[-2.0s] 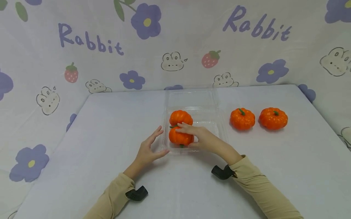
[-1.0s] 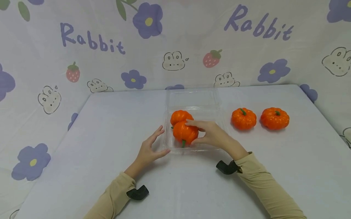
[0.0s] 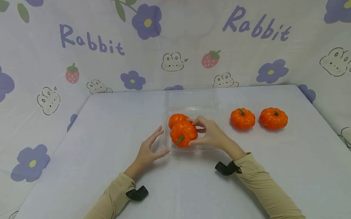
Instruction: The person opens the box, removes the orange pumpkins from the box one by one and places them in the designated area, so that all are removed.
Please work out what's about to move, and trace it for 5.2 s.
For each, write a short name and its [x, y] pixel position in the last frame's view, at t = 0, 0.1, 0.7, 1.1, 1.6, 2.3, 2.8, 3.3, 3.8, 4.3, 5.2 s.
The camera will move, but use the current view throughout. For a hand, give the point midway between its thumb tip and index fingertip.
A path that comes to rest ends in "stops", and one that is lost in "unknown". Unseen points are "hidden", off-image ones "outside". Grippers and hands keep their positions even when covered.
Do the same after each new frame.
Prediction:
small orange pumpkin: [184, 134] [185, 134] [190, 135] [193, 134] [216, 131] [247, 135] [247, 140] [246, 142] stops
right hand: [193, 132] [193, 129] [197, 129] [201, 129] [222, 125] [250, 128] [250, 133] [249, 134] [249, 135] [249, 134] [249, 120]

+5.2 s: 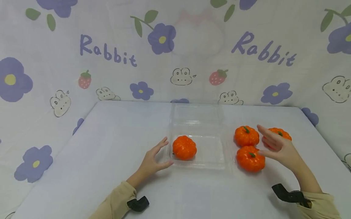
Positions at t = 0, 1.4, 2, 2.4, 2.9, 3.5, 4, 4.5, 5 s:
small orange pumpkin: [184, 148] [184, 148] [184, 148] [185, 147] [188, 145] [191, 143] [195, 142] [197, 140] [198, 136]
right hand: [255, 136] [185, 143] [182, 148] [183, 146] [189, 144] [193, 141] [197, 140] [200, 137] [204, 132]

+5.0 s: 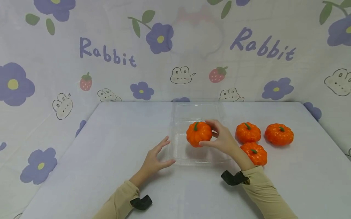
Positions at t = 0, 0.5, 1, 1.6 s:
small orange pumpkin: [199, 134] [205, 132] [233, 132] [274, 134]
right hand: [204, 130] [211, 130] [238, 131] [276, 134]

